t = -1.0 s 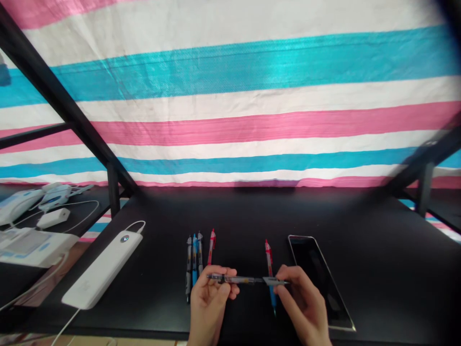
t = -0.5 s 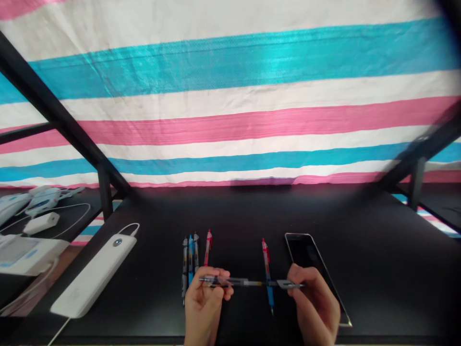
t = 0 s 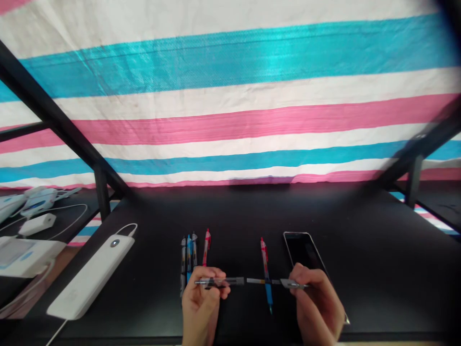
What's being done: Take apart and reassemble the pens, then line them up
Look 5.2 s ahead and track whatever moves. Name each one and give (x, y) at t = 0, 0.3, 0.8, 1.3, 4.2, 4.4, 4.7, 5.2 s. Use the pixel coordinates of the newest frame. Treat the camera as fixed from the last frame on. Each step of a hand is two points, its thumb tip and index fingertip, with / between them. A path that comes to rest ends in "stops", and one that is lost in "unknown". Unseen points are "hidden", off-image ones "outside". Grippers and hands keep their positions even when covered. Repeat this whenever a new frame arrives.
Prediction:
gray gel pen: (249, 282) (246, 284) (243, 284) (239, 280) (211, 242) (210, 245) (209, 248) (211, 249)
left hand: (215, 286)/(214, 278) (218, 286)/(218, 280) (223, 281)/(218, 276) (218, 280)/(214, 272) (208, 218)/(204, 204) (211, 221)/(207, 206) (211, 220)/(209, 209) (215, 223)/(210, 212)
right hand: (297, 284)/(298, 287) (289, 288)/(289, 290) (270, 302)/(264, 289) (268, 287)/(269, 271) unknown

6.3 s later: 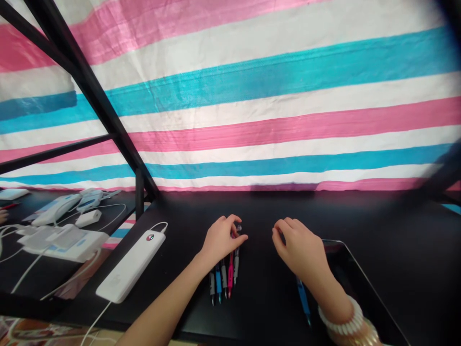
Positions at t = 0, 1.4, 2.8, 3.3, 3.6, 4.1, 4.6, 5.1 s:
red pen with blue grip: (302, 293) (279, 282) (278, 281) (269, 284) (269, 281) (266, 276) stops
left hand: (247, 238)/(244, 227) (262, 277)/(259, 263) (265, 276)/(255, 273) (270, 277)/(268, 287) (265, 277)/(264, 280) (264, 274)/(261, 277) (268, 274)/(263, 274) (267, 273)/(261, 271)
right hand: (277, 229)/(278, 237) (291, 280)/(289, 285) (309, 281)/(302, 288) (297, 286)/(295, 293) (306, 296)/(299, 274) (294, 283)/(294, 288) (303, 277)/(292, 282) (298, 275)/(291, 284)

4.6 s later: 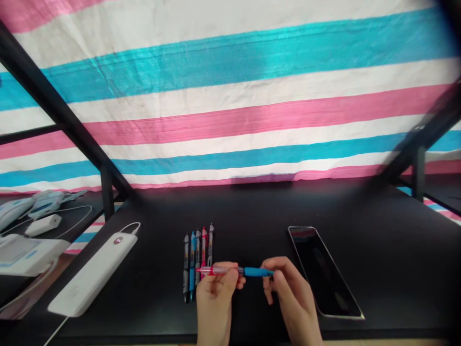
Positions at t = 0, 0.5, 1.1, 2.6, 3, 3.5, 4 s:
left hand: (237, 270)/(235, 269) (236, 268)/(234, 266) (234, 267)/(234, 267) (218, 263)/(223, 269) (219, 266)/(223, 270) (232, 271)/(233, 273) (228, 268)/(231, 268)
right hand: (272, 267)/(264, 272) (267, 266)/(262, 275) (266, 268)/(261, 267) (292, 266)/(290, 268) (291, 266)/(288, 268) (262, 278)/(260, 280) (263, 275)/(263, 265)

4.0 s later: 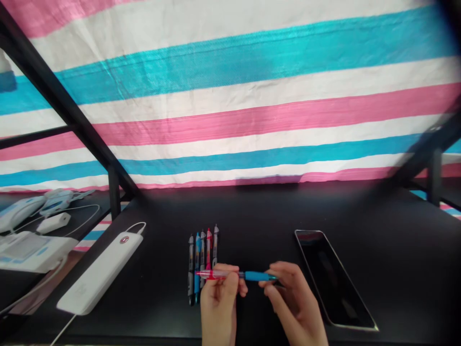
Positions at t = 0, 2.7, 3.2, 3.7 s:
red pen with blue grip: (237, 275) (228, 259) (230, 242) (228, 250)
left hand: (233, 271)/(236, 271) (233, 244)/(222, 219) (239, 235)/(229, 208) (240, 241)/(228, 217)

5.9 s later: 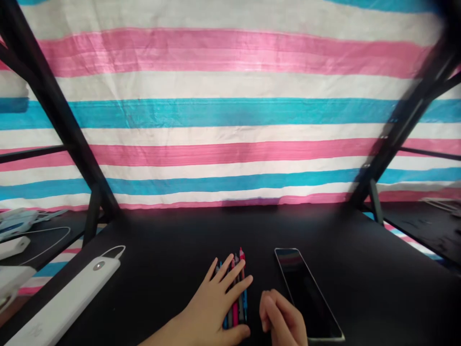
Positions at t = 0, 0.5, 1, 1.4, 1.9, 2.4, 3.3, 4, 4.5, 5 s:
black gel pen: hidden (217, 308) (217, 308) (218, 304) (217, 302) (217, 303) (218, 301) (221, 295) stops
blue gel pen: hidden (225, 306) (225, 307) (225, 303) (225, 300) (226, 301) (226, 299) (227, 291) stops
gray gel pen: (184, 305) (184, 305) (230, 308) (230, 306) (230, 303) (232, 302) (233, 299) (233, 291) (233, 290) (233, 294)
pink gel pen: (235, 296) (237, 304) (235, 306) (236, 306) (236, 304) (238, 304) (238, 300) (239, 293) stops
red pen with blue grip: (244, 284) (248, 288) (251, 290) (250, 286) (250, 287) (251, 287) (250, 287) (250, 287) (251, 289) (251, 292)
left hand: (247, 343)/(254, 278) (229, 328)/(233, 261) outside/(237, 294) outside/(239, 297) outside/(230, 312) outside/(230, 316) outside/(235, 309) (234, 332)/(238, 301) outside/(238, 305) outside/(237, 305)
right hand: (265, 295)/(261, 326) (260, 296)/(248, 280) (244, 335)/(232, 293) outside/(232, 295) (230, 345)/(233, 296) (248, 327)/(237, 297) (253, 325)/(238, 299) (255, 321)/(239, 301) (261, 312)/(248, 294) (257, 326)/(250, 303)

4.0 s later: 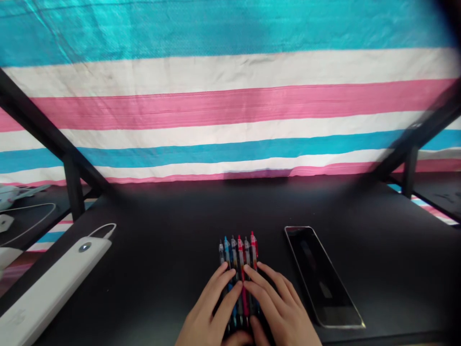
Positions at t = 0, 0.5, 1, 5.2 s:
black gel pen: (223, 281) (225, 282) (225, 285) (222, 294)
blue gel pen: (229, 277) (230, 279) (230, 280) (235, 284)
gray gel pen: (236, 275) (236, 277) (236, 279) (242, 283)
pink gel pen: (243, 276) (243, 278) (243, 279) (248, 284)
gray gel pen: (249, 276) (250, 279) (249, 280) (255, 285)
red pen with blue grip: (256, 270) (256, 273) (256, 274) (262, 285)
left hand: (237, 314)/(242, 285) (246, 345)/(242, 291) (235, 341)/(241, 293) (205, 288)/(216, 283)
right hand: (261, 307)/(243, 286) (268, 298)/(253, 280) (263, 311)/(256, 286) unknown

